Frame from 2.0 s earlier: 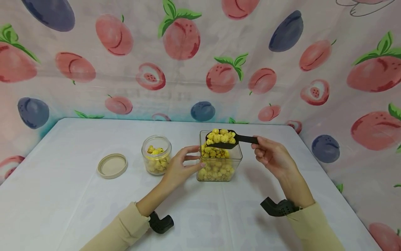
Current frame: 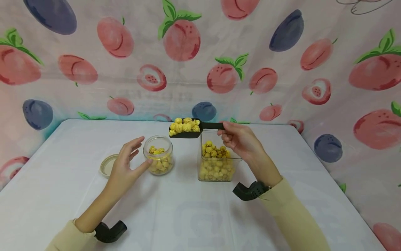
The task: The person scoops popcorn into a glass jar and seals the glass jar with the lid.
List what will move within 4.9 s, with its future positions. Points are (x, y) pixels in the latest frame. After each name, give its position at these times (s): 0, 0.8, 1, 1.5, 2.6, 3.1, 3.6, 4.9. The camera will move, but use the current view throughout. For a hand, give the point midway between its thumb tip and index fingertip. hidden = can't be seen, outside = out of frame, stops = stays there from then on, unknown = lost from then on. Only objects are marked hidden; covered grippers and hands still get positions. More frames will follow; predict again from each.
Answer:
black plastic scoop: (192, 128) (183, 128) (181, 130) (178, 133) (178, 134) (178, 133) (179, 131) (212, 129)
right hand: (222, 123) (210, 121) (208, 122) (203, 123) (202, 122) (200, 119) (200, 116) (241, 122)

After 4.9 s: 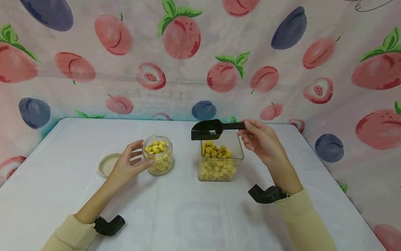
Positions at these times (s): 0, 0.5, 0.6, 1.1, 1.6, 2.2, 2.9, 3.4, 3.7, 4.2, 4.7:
black plastic scoop: (214, 129) (222, 131) (223, 132) (232, 136) (233, 142) (227, 145) (224, 146) (220, 145) (217, 144) (219, 144) (224, 144)
left hand: (149, 150) (168, 146) (175, 147) (198, 149) (204, 155) stops
right hand: (243, 122) (251, 125) (252, 125) (259, 128) (255, 131) (248, 135) (242, 135) (238, 135) (232, 136) (239, 133) (248, 136)

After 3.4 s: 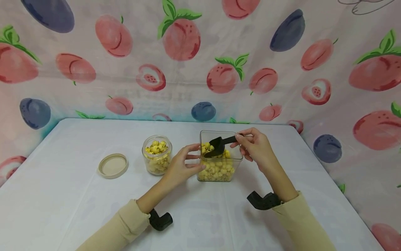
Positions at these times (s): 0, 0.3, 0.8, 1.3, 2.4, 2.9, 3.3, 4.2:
black plastic scoop: (220, 145) (217, 145) (219, 144) (223, 144) (224, 148) (226, 145) (226, 140) (215, 131)
left hand: (204, 154) (204, 154) (204, 154) (204, 155) (205, 155) (205, 153) (203, 152) (191, 153)
right hand: (237, 135) (231, 136) (238, 133) (247, 137) (248, 142) (251, 141) (251, 136) (242, 127)

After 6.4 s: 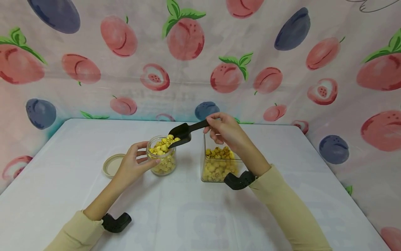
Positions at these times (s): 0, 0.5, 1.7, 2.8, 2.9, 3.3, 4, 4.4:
black plastic scoop: (185, 132) (174, 138) (172, 130) (167, 136) (168, 136) (182, 128) (229, 133) (236, 144)
right hand: (207, 119) (195, 123) (191, 113) (188, 121) (188, 120) (207, 115) (255, 116) (249, 126)

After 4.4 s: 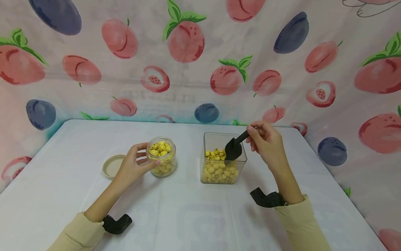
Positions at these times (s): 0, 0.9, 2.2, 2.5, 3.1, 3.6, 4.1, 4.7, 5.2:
black plastic scoop: (236, 146) (228, 152) stops
right hand: (248, 128) (242, 138) (185, 155) (172, 155) (168, 149) (166, 154) (166, 157) stops

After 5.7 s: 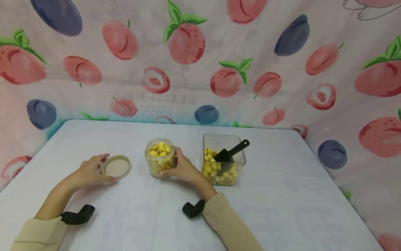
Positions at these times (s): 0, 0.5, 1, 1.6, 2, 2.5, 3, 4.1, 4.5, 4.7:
round beige jar lid: (116, 167) (116, 167) (121, 161) (131, 148) (135, 143) (153, 142) (162, 146) (162, 147) stops
left hand: (116, 167) (117, 167) (122, 161) (132, 149) (138, 142) (159, 138) (168, 143) (169, 146) (163, 143) (158, 144)

